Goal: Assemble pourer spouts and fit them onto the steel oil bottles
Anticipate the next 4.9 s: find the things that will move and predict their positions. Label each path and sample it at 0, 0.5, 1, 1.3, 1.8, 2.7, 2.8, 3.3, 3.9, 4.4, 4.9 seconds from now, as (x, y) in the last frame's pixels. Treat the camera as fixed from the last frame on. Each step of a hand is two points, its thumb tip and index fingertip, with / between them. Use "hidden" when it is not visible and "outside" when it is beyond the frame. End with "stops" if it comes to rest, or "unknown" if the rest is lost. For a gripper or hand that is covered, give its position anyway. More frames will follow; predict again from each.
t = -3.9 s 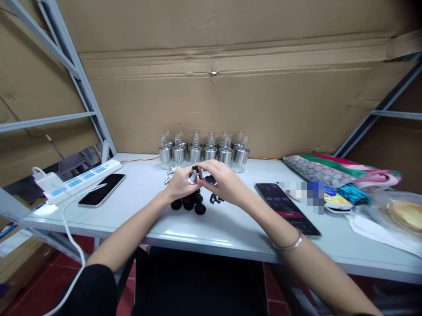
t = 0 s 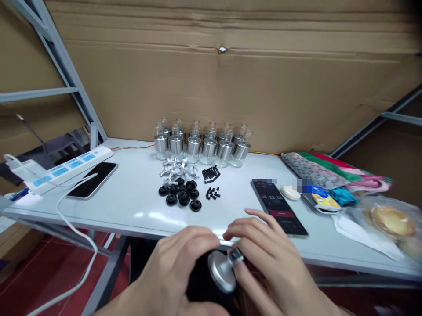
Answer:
silver metal pourer spout: (224, 268) (193, 171) (200, 159) (200, 160) (193, 152) (199, 163) stops
black ribbed pourer stopper: hidden (185, 174) (184, 165) (184, 161) (184, 155) (191, 160) (192, 160) (195, 162) hidden hidden hidden
small black spout insert: hidden hidden hidden hidden (215, 155) (204, 160) (204, 162) (204, 160) (205, 158) hidden hidden
left hand: (220, 303)/(220, 242) (197, 166)/(190, 176) (199, 152)/(194, 164) (201, 151)/(198, 166) (193, 149)/(189, 159) (198, 157)/(192, 168) (197, 157)/(192, 168) (203, 164)/(200, 163) (205, 166)/(203, 157) (201, 163)/(202, 162) (205, 168)/(204, 165)
right hand: (240, 255)/(230, 263) (198, 175)/(196, 160) (198, 162)/(202, 156) (201, 161)/(199, 158) (219, 148)/(214, 154) (207, 153)/(205, 161) (203, 155)/(205, 164) (205, 160)/(211, 168) (205, 156)/(206, 161) (203, 163)/(204, 162) (204, 166)/(206, 169)

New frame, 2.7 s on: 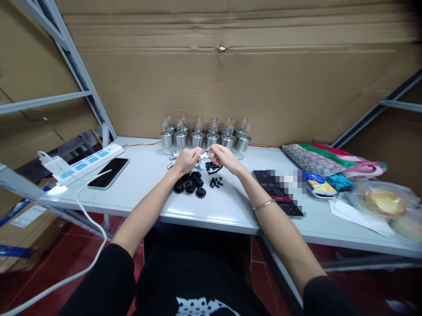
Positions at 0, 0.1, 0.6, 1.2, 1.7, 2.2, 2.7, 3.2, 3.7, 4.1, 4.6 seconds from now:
left hand: (201, 150)/(197, 160) (201, 150)/(197, 160) (207, 157)/(204, 156) (208, 158)/(206, 150) (205, 156)/(205, 155) (208, 161)/(207, 158) (206, 160)/(207, 157) (206, 155)/(206, 152) (207, 154)/(206, 156) (208, 154)/(207, 155) (205, 151)/(204, 151)
right hand: (210, 146)/(209, 154) (206, 148)/(208, 157) (208, 152)/(214, 159) (208, 149)/(209, 154) (206, 155)/(207, 154) (208, 158)/(209, 161) (208, 158)/(209, 161) (208, 155)/(206, 157) (206, 150)/(206, 156) (207, 145)/(213, 158) (208, 157)/(209, 160)

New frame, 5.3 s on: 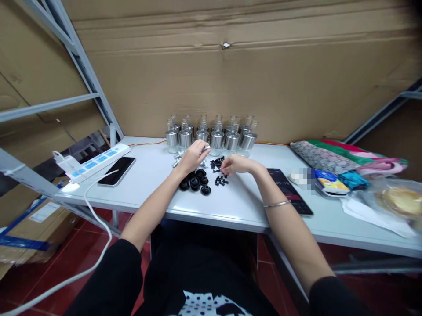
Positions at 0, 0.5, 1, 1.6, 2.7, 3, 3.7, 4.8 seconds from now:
right hand: (223, 172)/(222, 174) (225, 172)/(221, 174) (223, 171)/(226, 174) (230, 184)/(234, 177) (229, 189)/(232, 180) (226, 178)/(232, 175) (226, 181)/(231, 179) (224, 179)/(228, 177)

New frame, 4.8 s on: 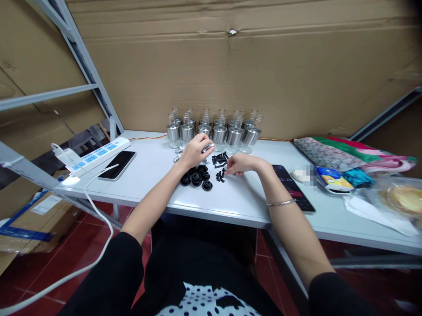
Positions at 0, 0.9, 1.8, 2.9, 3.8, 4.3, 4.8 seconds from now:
right hand: (226, 175)/(230, 173) (228, 175)/(228, 172) (218, 168)/(221, 171) (214, 157)/(216, 167) (224, 152)/(226, 162) (220, 166)/(218, 168) (219, 179)/(213, 178)

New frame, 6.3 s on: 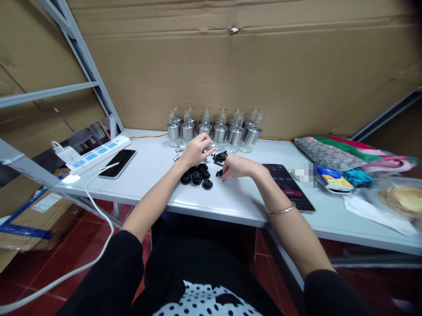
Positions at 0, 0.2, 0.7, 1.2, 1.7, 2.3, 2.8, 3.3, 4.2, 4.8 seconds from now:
black ribbed pourer stopper: (205, 149) (205, 150) (204, 150) (205, 150) (206, 149) (205, 150) (206, 150) (206, 150) (212, 147) (215, 147)
left hand: (214, 148)/(213, 147) (215, 149)/(213, 147) (215, 148)/(213, 147) (215, 148)/(213, 147) (215, 148)/(213, 147) (215, 148)/(214, 147) (215, 148)/(214, 147) (215, 149)/(213, 147) (212, 137)/(207, 140) (213, 149)/(213, 136)
right hand: (224, 179)/(227, 180) (224, 180)/(225, 181) (233, 170)/(230, 172) (229, 178)/(221, 172) (220, 179)/(213, 170) (218, 178)/(215, 178) (220, 167)/(223, 169) (217, 171)/(223, 172) (209, 152)/(207, 147) (216, 143)/(219, 152)

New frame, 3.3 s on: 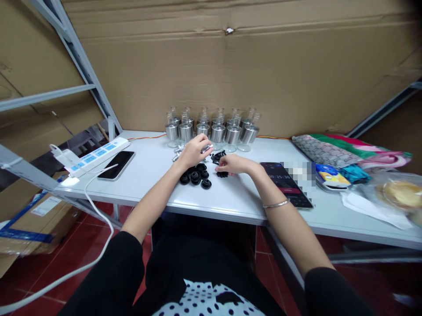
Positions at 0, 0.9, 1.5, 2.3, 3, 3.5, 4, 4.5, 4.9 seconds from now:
black ribbed pourer stopper: (204, 150) (210, 147) (212, 147) (216, 147) (212, 145) stops
left hand: (213, 148)/(211, 147) (209, 136)/(204, 140) (211, 149)/(210, 136) (215, 153)/(215, 141) (214, 150)/(209, 144) (210, 145)/(207, 147) (210, 145)/(208, 145) (211, 151)/(210, 141) (210, 151)/(211, 140)
right hand: (216, 170)/(222, 172) (206, 151)/(205, 147) (214, 143)/(217, 152) (214, 144)/(215, 152) (211, 149)/(211, 149) (211, 149)/(208, 147) (214, 148)/(208, 144) (214, 141)/(214, 151) (212, 144)/(213, 148)

